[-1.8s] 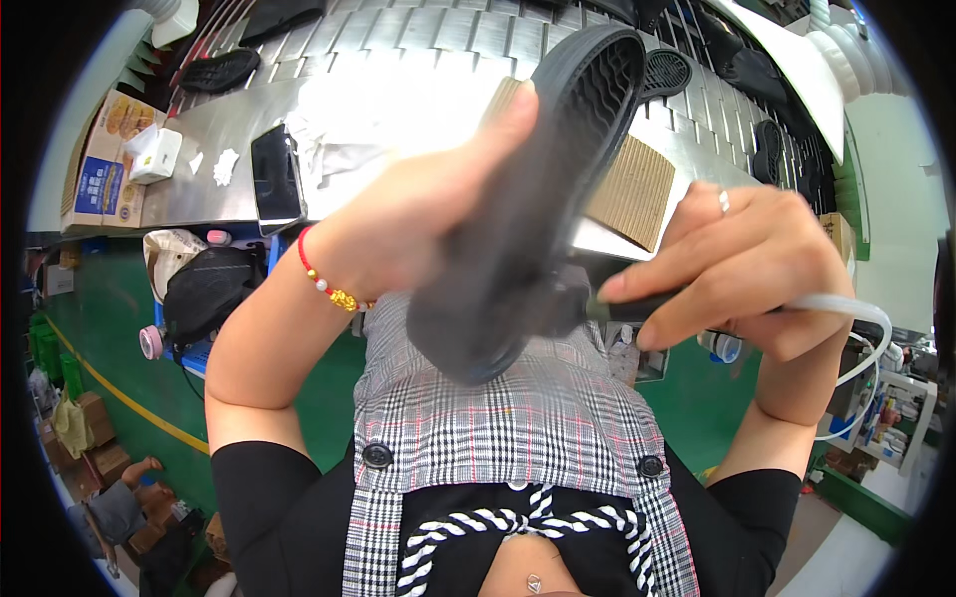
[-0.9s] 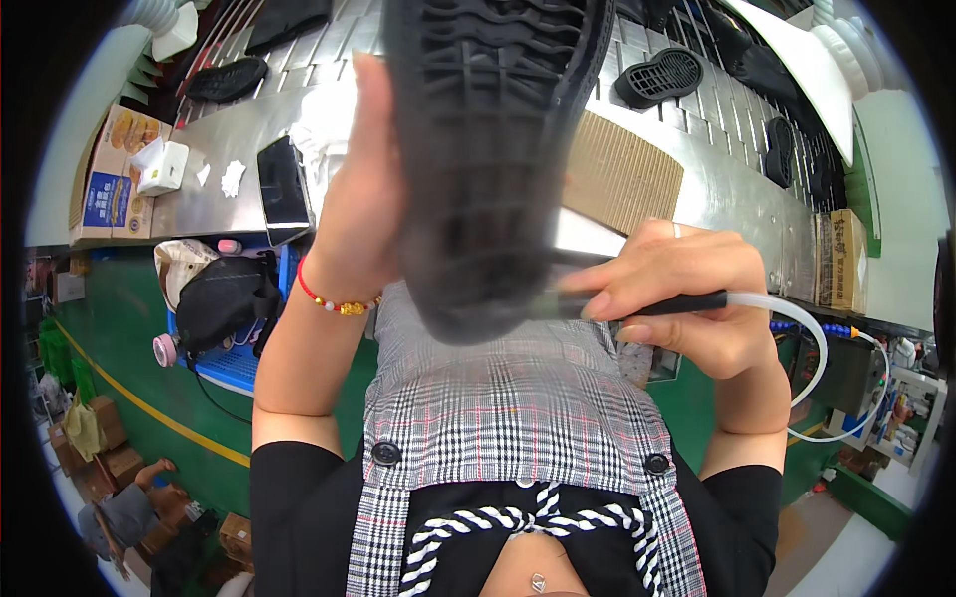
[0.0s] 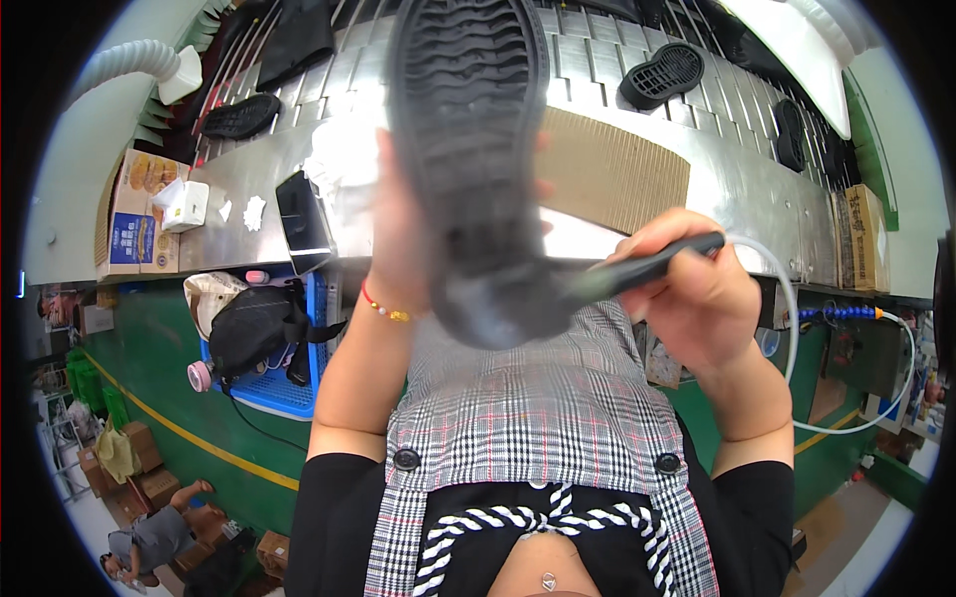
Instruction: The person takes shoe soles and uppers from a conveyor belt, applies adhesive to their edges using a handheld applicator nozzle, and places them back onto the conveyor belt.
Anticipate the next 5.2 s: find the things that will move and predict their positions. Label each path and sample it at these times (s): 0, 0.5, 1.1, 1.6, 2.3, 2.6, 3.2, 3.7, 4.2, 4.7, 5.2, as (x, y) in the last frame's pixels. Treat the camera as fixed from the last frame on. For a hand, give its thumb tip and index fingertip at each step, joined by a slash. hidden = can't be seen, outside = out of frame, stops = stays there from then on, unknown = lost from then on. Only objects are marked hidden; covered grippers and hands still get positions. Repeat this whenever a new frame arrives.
black rubber shoe sole: (475, 157) (498, 183) (524, 59) (523, 45) stops
black rubber shoe sole: (241, 116) (241, 116) (241, 116) (241, 116) (240, 81) (342, 29) (499, 182) (506, 183) (497, 194) (490, 185) (483, 169)
black adhesive applicator brush with hose: (612, 278) (668, 168) (661, 180) (639, 171) (605, 153) (620, 146) (634, 175) (621, 157) (631, 114) (582, 101) (553, 158)
left hand: (370, 133)/(510, 118) (424, 161)/(518, 142) (480, 27)/(509, 38) (327, 90)/(305, 85) (253, 72)/(239, 69) (292, 77)/(285, 51) (495, 243)/(453, 176) (486, 163)/(505, 135) (408, 174)/(522, 152) (384, 169)/(513, 153) (401, 178)/(499, 156)
right hand: (689, 264)/(627, 234) (736, 194)/(700, 162) (695, 198)/(678, 181) (674, 181)/(655, 171) (645, 159)/(626, 148) (663, 158)/(643, 145) (668, 184)/(650, 172) (663, 162)/(640, 150) (635, 131)/(636, 99) (570, 126)/(586, 82) (550, 190)/(557, 147)

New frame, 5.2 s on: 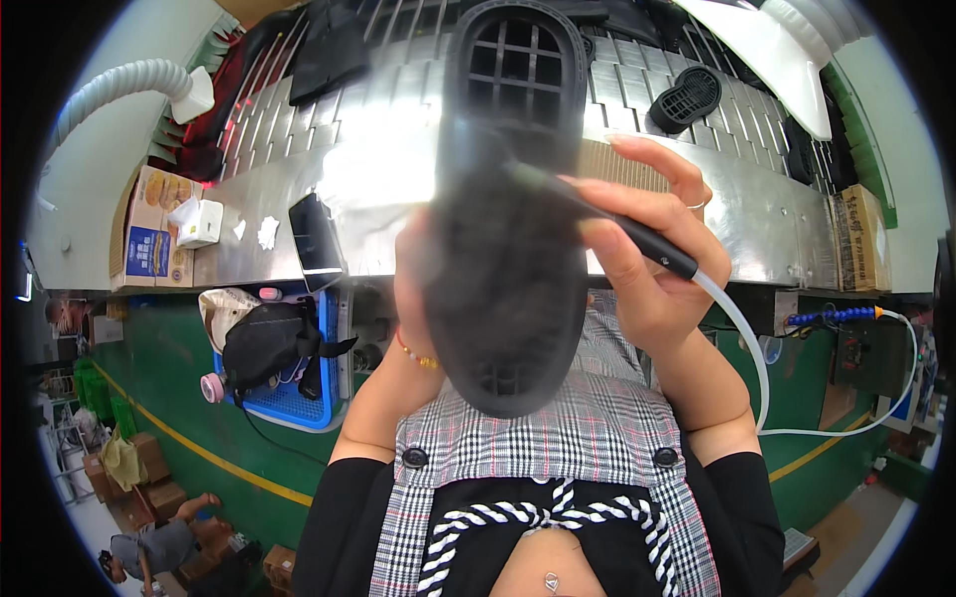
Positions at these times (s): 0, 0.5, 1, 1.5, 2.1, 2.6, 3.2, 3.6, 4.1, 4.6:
black rubber shoe sole: (508, 209) (490, 192) (475, 192) (484, 202) (515, 277) (528, 251) (498, 191) (490, 187) (481, 182) (456, 174)
black adhesive applicator brush with hose: (575, 201) (541, 269) (535, 333) (544, 363) (542, 289) (584, 168) (563, 206) (543, 201) (537, 215) (524, 254)
left hand: (430, 216)/(520, 192) (386, 182)/(480, 144) (379, 159)/(516, 137) (395, 147)/(519, 129) (486, 166)/(584, 192) (496, 178)/(544, 193) (397, 201)/(470, 172) (392, 206)/(458, 174) (385, 199)/(461, 166) (365, 188)/(449, 142)
right hand: (572, 231)/(579, 192) (548, 297)/(538, 257) (544, 366)/(535, 332) (572, 395)/(551, 357) (565, 344)/(534, 334) (619, 184)/(589, 184) (546, 236)/(556, 189) (523, 219)/(531, 177) (528, 238)/(532, 194) (512, 276)/(513, 235)

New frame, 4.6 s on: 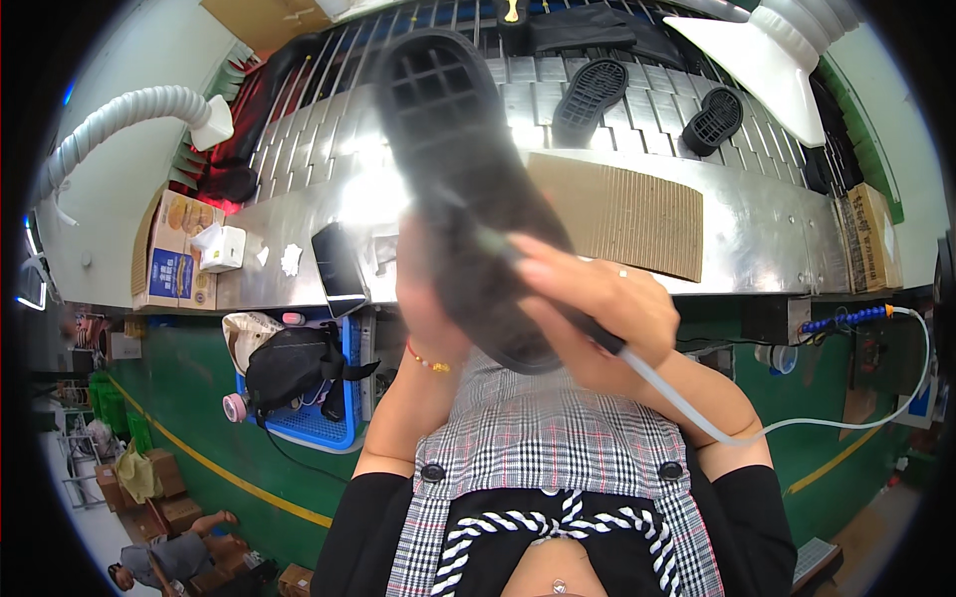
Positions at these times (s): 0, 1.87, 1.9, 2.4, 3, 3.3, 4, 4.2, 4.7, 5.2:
black rubber shoe sole: (472, 204) (468, 221) (471, 222) (507, 251) (502, 246) (496, 208) (527, 241) (527, 239) (519, 234) (500, 225)
black adhesive applicator brush with hose: (538, 279) (569, 350) (571, 343) (581, 359) (596, 224) (618, 174) (573, 153) (570, 174) (569, 240) (571, 283)
left hand: (386, 218)/(464, 173) (398, 195)/(465, 173) (403, 195)/(470, 174) (446, 190)/(512, 190) (477, 238)/(497, 199) (458, 217)/(505, 192) (431, 226)/(555, 216) (426, 231)/(551, 224) (416, 215)/(560, 224) (406, 198)/(517, 179)
right hand: (528, 301)/(527, 262) (597, 362)/(575, 341) (603, 363)/(580, 344) (621, 367)/(593, 359) (682, 216)/(621, 188) (691, 192)/(652, 158) (557, 179)/(566, 142) (555, 200)/(561, 163) (572, 263)/(569, 234) (574, 305)/(571, 277)

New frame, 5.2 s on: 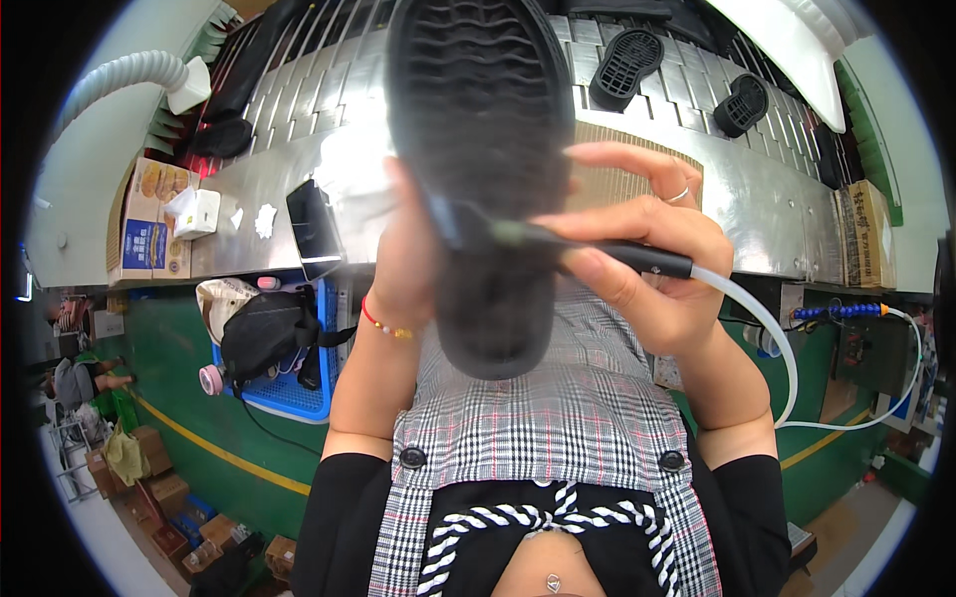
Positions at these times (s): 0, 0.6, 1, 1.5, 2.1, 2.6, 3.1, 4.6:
black rubber shoe sole: (485, 179) (449, 172) (460, 171) (516, 201) (550, 280) (504, 186) (477, 173) (454, 174)
black adhesive applicator brush with hose: (565, 245) (538, 312) (551, 319) (567, 274) (483, 261) (638, 70) (495, 195) (527, 231)
left hand: (382, 148)/(507, 131) (334, 129)/(484, 97) (353, 122)/(509, 114) (442, 130)/(558, 158) (549, 196)/(574, 201) (414, 143)/(539, 150) (376, 195)/(464, 144) (346, 194)/(503, 156)
right hand: (568, 269)/(566, 238) (549, 342)/(540, 307) (568, 351)/(552, 317) (586, 312)/(553, 298) (577, 222)/(568, 222) (653, 80)/(627, 49) (479, 207)/(479, 149) (518, 271)/(511, 229)

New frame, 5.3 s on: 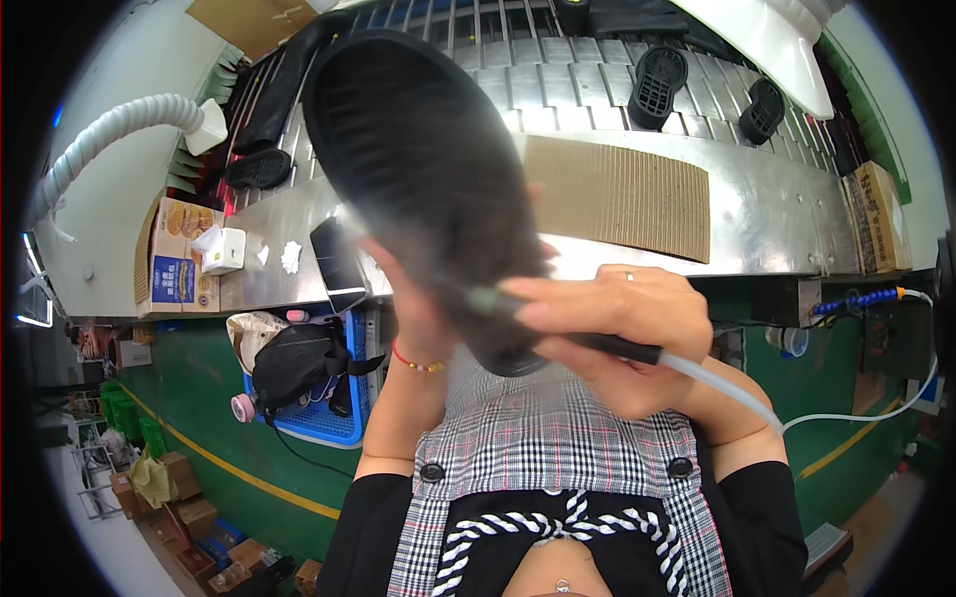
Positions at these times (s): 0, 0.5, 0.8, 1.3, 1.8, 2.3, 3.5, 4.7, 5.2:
black rubber shoe sole: (441, 201) (408, 203) (396, 204) (408, 205) (453, 202) (536, 223) (555, 222) (489, 82) (489, 82)
black adhesive applicator brush with hose: (535, 315) (535, 331) (542, 328) (552, 340) (572, 343) (584, 360) (621, 248) (710, 192) (712, 214)
left hand: (345, 238)/(487, 171) (319, 244)/(438, 149) (303, 241)/(410, 141) (300, 228)/(405, 137) (329, 197)/(454, 151) (412, 165)/(534, 167) (486, 153)/(556, 175) unknown
right hand: (543, 348)/(530, 319) (544, 359)/(533, 335) (542, 363)/(530, 335) (565, 374)/(555, 345) (600, 366)/(576, 338) (642, 370)/(602, 372) (679, 266)/(643, 238) (753, 214)/(737, 197) (748, 230)/(733, 214)

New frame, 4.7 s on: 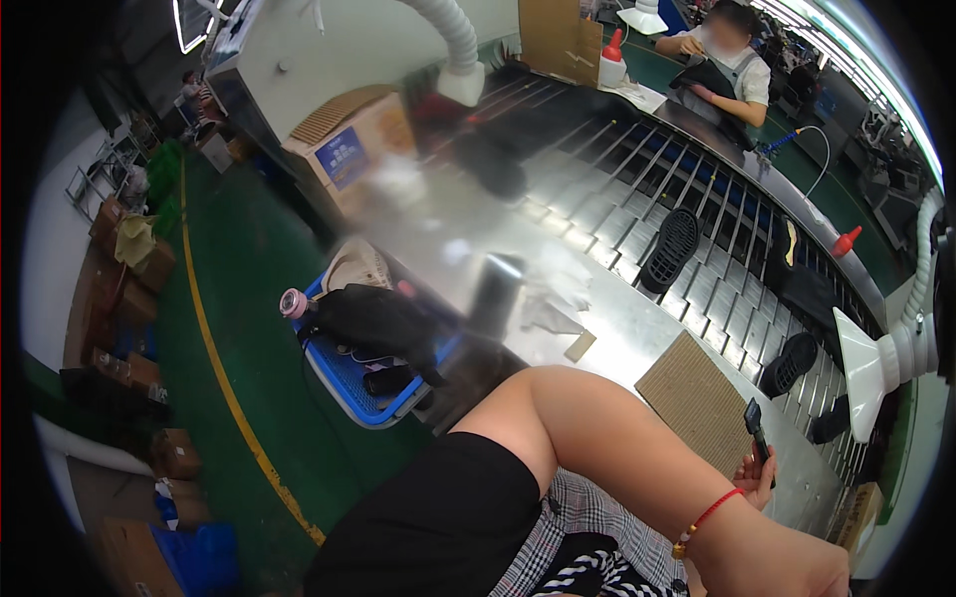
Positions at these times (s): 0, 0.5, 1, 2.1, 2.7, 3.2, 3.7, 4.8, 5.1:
black rubber shoe sole: (494, 172) (494, 172) (494, 172) (494, 172) (539, 151) (608, 336) (592, 342) (583, 336) (600, 326)
black adhesive applicator brush with hose: (757, 433) (750, 448) (742, 444) (730, 421) (725, 415) (727, 422) (714, 419) (707, 410) (703, 410)
right hand: (774, 462)/(771, 446) (765, 469)/(761, 455) (755, 463)/(752, 451) (746, 433)/(740, 426) (741, 426)/(736, 420) (745, 437)/(739, 429) (730, 430)/(723, 422) (733, 424)/(720, 410) (729, 425)/(717, 412)

